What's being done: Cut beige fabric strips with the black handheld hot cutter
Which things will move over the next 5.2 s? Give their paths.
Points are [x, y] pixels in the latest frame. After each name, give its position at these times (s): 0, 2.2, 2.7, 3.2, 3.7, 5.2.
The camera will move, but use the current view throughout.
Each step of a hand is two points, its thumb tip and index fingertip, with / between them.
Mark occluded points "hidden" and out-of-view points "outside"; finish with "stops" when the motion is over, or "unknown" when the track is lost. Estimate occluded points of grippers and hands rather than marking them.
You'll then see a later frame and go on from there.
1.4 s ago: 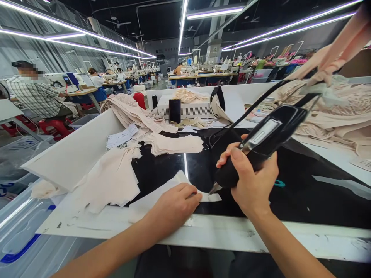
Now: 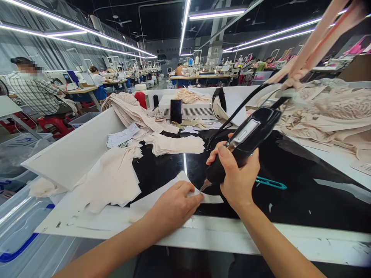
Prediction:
black handheld hot cutter: [243, 141] [256, 136] stops
beige fabric piece: [171, 192] [178, 144] stops
beige fabric piece: [112, 179] [112, 179] [112, 179] [100, 187] [131, 208] hidden
left hand: [198, 201]/[203, 199] [166, 134]/[165, 131] [145, 141]/[143, 137] [125, 149]/[122, 146] [163, 174]/[161, 175] [161, 198]/[143, 211]

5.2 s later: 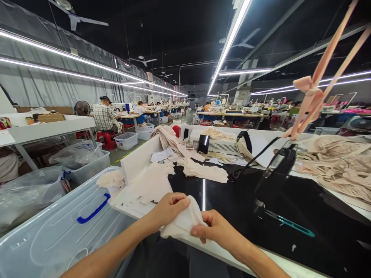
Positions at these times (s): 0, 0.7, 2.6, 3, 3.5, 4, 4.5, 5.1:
black handheld hot cutter: [277, 174] [277, 174] [270, 171] [260, 179] [252, 180] stops
beige fabric piece: [184, 220] [201, 207] [192, 212] [194, 211] stops
left hand: [195, 200]/[179, 209] [208, 209]/[203, 202] [208, 233]/[209, 217] [215, 229]/[212, 226] [214, 222]/[213, 226] [212, 223]/[213, 223] [213, 231]/[212, 221] [212, 231]/[212, 219]

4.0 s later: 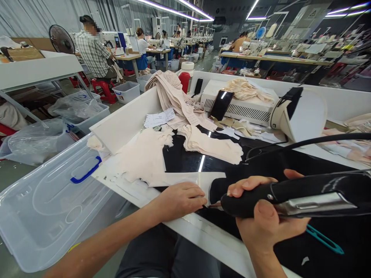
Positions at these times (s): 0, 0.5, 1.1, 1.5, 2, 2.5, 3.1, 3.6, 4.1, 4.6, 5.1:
black handheld hot cutter: [299, 197] [298, 198] [298, 198] [297, 196] [303, 195] [296, 191] [291, 189] [294, 191] [309, 169] [289, 167] [291, 166]
beige fabric piece: [189, 181] [189, 181] [189, 181] [188, 180] [188, 179] [188, 179] [188, 179] [187, 184] [180, 184] [176, 184] [175, 184]
left hand: [204, 205]/[205, 203] [204, 212]/[206, 201] [203, 210]/[206, 199] [202, 209]/[205, 199] [202, 208]/[205, 200] [201, 207]/[204, 200] [200, 207]/[204, 200] [197, 208]/[202, 204] [214, 196]/[219, 192] [212, 192]/[217, 187] [214, 194]/[219, 188]
right hand: [253, 191]/[285, 172] [256, 191]/[289, 172] [254, 190]/[287, 172] [252, 188]/[285, 172] [256, 185]/[291, 168] [248, 184]/[279, 169] [246, 181]/[278, 167] [241, 186]/[287, 172] [274, 164]/[302, 171] [259, 161]/[286, 160] [258, 162]/[280, 163]

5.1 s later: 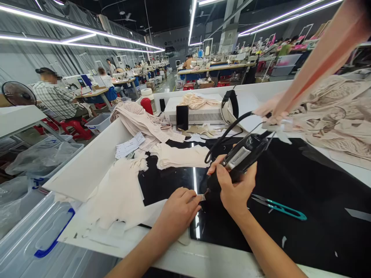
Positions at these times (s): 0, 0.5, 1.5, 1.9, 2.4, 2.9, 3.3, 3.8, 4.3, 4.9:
black handheld hot cutter: [242, 158] [245, 163] [267, 180] [248, 171] [256, 172] [258, 175] [248, 179] [258, 179] [266, 193] [268, 199]
beige fabric piece: [161, 210] [162, 211] [168, 212] [168, 212] [169, 210] [166, 210] [166, 210] [166, 209] [171, 208] [168, 205]
left hand: [200, 206]/[203, 198] [200, 207]/[202, 199] [194, 214]/[199, 215] [194, 214]/[200, 215] [194, 215]/[200, 216] [194, 215]/[199, 215] [194, 217]/[199, 216] [194, 216]/[199, 214] [184, 218]/[193, 209] [183, 216]/[190, 215]
right hand: [215, 165]/[229, 161] [217, 168]/[232, 166] [229, 180]/[255, 164] [219, 174]/[242, 157] [222, 175]/[246, 159] [225, 178]/[247, 159] [216, 182]/[236, 164] [223, 182]/[245, 165] [226, 193]/[252, 174] [223, 199]/[252, 181]

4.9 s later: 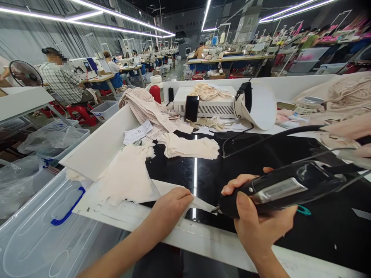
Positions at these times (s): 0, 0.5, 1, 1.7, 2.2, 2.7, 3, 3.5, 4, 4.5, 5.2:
black handheld hot cutter: [281, 189] [275, 191] [273, 192] [276, 194] [277, 197] [275, 200] [272, 183] [257, 172] [248, 167] [250, 173] [244, 166]
beige fabric piece: [173, 191] [171, 186] [173, 185] [172, 185] [172, 187] [179, 192] stops
left hand: [186, 201]/[193, 201] [188, 201]/[193, 201] [193, 196]/[203, 195] [190, 203]/[196, 201] [192, 208]/[196, 204] [197, 223]/[199, 207] [200, 225]/[201, 209] [201, 226]/[202, 208] [201, 223]/[201, 208] [197, 225]/[197, 207] [198, 226]/[197, 207]
right hand: [232, 187]/[265, 172] [226, 189]/[260, 174] [226, 190]/[260, 174] [226, 191]/[260, 174] [226, 193]/[262, 177] [229, 193]/[260, 176] [236, 179]/[267, 163] [221, 172]/[247, 159] [216, 169]/[239, 157] [215, 173]/[242, 160] [213, 168]/[238, 153]

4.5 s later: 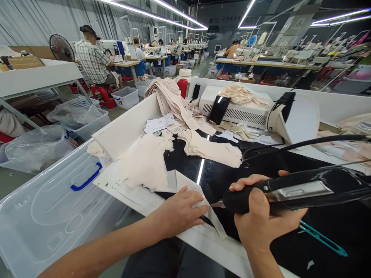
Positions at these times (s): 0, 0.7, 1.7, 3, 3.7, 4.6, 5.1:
black handheld hot cutter: [293, 192] [287, 182] [338, 218] [318, 213] [317, 212] [296, 195] [289, 186]
beige fabric piece: [191, 188] [191, 188] [201, 193] [193, 193] stops
left hand: [204, 226]/[207, 209] [204, 227]/[207, 209] [194, 201]/[191, 199] [209, 217]/[210, 218] [203, 216]/[209, 214] [201, 217]/[210, 213] [203, 222]/[211, 216]
right hand: [247, 181]/[282, 175] [245, 175]/[279, 166] [280, 204]/[305, 189] [262, 199]/[287, 190] [262, 200]/[286, 190] [249, 185]/[273, 178] [243, 181]/[267, 174]

